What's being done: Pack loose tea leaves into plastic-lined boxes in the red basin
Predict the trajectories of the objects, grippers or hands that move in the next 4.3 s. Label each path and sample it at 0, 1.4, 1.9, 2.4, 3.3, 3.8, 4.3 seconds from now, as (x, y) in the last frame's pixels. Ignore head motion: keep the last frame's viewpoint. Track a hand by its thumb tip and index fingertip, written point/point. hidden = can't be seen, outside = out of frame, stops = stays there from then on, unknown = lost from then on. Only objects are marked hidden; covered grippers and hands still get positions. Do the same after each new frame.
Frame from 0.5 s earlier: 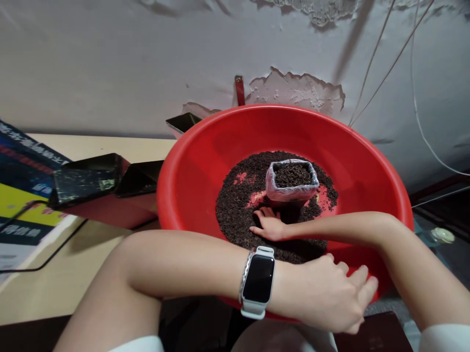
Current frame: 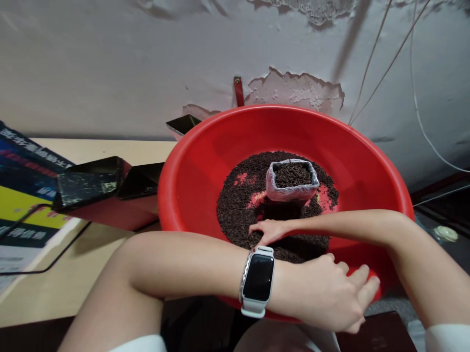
left hand: (370, 319)/(376, 281) (367, 320)/(375, 280) (367, 320)/(376, 281) (368, 321)/(375, 279) (370, 320)/(375, 281) (368, 327)/(370, 278) (296, 179)/(306, 181)
right hand: (253, 257)/(247, 235) (291, 187)/(282, 175) (286, 171)/(278, 173) (288, 158)/(286, 160) (298, 159)/(294, 164) (307, 156)/(303, 155) (318, 152)/(313, 146)

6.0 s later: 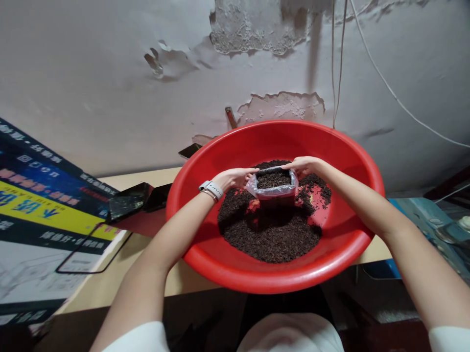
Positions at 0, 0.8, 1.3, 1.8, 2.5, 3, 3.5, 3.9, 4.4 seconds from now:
translucent plastic liner bag: (273, 184) (270, 167) (269, 161) (270, 163) (276, 163) (269, 165) (265, 166) stops
right hand: (276, 168)/(287, 173) (290, 157)/(296, 159) (293, 154)/(298, 157) (295, 145)/(300, 148) (307, 131)/(306, 133) (266, 188)/(275, 192) (270, 237)/(265, 222) (266, 261)/(266, 245) (261, 223)/(263, 222)

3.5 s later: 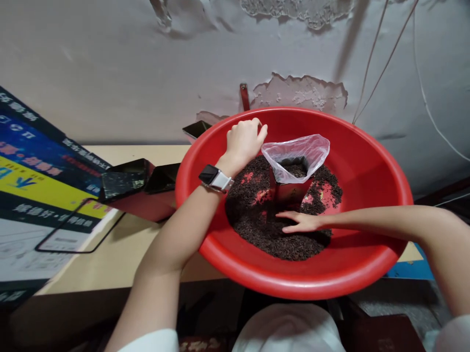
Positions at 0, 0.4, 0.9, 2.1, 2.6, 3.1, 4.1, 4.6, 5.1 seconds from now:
right hand: (282, 232)/(274, 215) (278, 256)/(275, 239) (287, 221)/(285, 219) (273, 233)/(275, 221) (272, 246)/(282, 234) (285, 227)/(291, 232) (283, 152)/(286, 152) (319, 128)/(319, 122) (282, 178)/(284, 148)

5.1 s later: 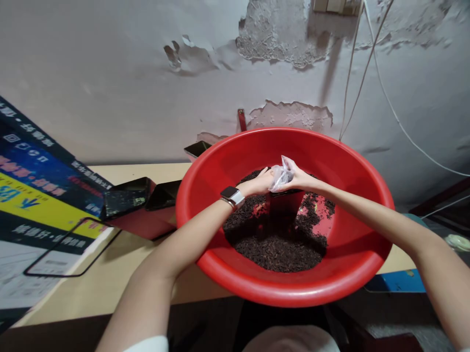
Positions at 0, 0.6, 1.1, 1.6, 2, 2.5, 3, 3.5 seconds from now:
translucent plastic liner bag: (281, 176) (279, 181) (282, 183) (289, 186) (296, 185) (304, 185) (297, 184) hidden
black tin lid with gold inside: hidden hidden hidden hidden hidden hidden (371, 153) (279, 182)
left hand: (281, 186)/(287, 174) (285, 199)/(279, 169) (286, 198)/(278, 168) (291, 200)/(290, 174) (292, 201)/(298, 178) (299, 195)/(300, 187) (294, 173)/(295, 179) (273, 172)/(269, 177)
right hand: (276, 191)/(277, 163) (281, 169)/(274, 167) (290, 178)/(292, 184) (291, 177)/(295, 179) (320, 163)/(310, 164) unknown

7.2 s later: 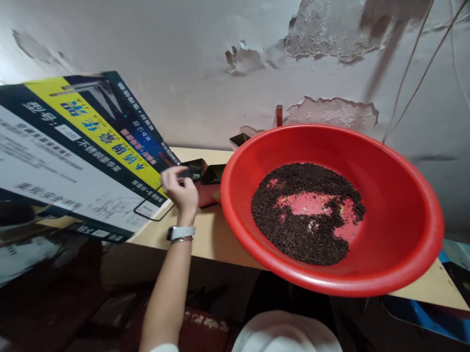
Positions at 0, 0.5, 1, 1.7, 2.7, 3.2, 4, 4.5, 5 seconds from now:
dark red rectangular tea tin: (210, 186) (208, 193) (206, 207) (205, 219) (223, 167) (308, 188) (305, 191) stops
black tin lid with gold inside: (213, 174) (209, 184) (204, 203) (204, 216) (221, 153) (311, 170) (304, 166) (361, 166) outside
large red plastic basin: (329, 208) (329, 208) (329, 208) (315, 201) stops
left hand: (186, 176)/(188, 167) (217, 197)/(221, 194) (212, 220)/(218, 218) (207, 234)/(213, 234) (236, 202)/(248, 196) (306, 180)/(307, 179) (292, 170)/(297, 169) (298, 173)/(303, 174) (307, 177)/(308, 182)

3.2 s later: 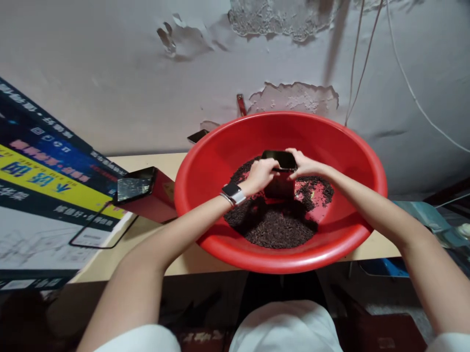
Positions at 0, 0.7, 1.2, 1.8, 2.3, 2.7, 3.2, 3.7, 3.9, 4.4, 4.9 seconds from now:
black tin lid with gold inside: (279, 159) (271, 156) (327, 149) (419, 180) (371, 234) (371, 234) (371, 234) (371, 234) (371, 234) (371, 234) hidden
translucent plastic liner bag: hidden hidden (281, 173) (283, 169) (282, 152) (285, 158) (281, 157) (281, 168) stops
left hand: (277, 171)/(278, 170) (263, 163)/(268, 161) (269, 165)/(274, 165) (279, 168)/(281, 172) (283, 128)/(283, 127) (285, 173)/(288, 167) (270, 141)/(275, 146) (269, 174)/(266, 171) (269, 167)/(269, 160) (262, 158)/(271, 156) unknown
right hand: (289, 178)/(285, 149) (278, 161)/(279, 161) (331, 136)/(326, 134) (433, 199)/(441, 200) (384, 227)/(384, 229) (284, 141)/(275, 144) (302, 147)/(297, 149) (292, 179)/(293, 167) (294, 183)/(288, 159) (298, 185)/(286, 154) (291, 181)/(287, 160)

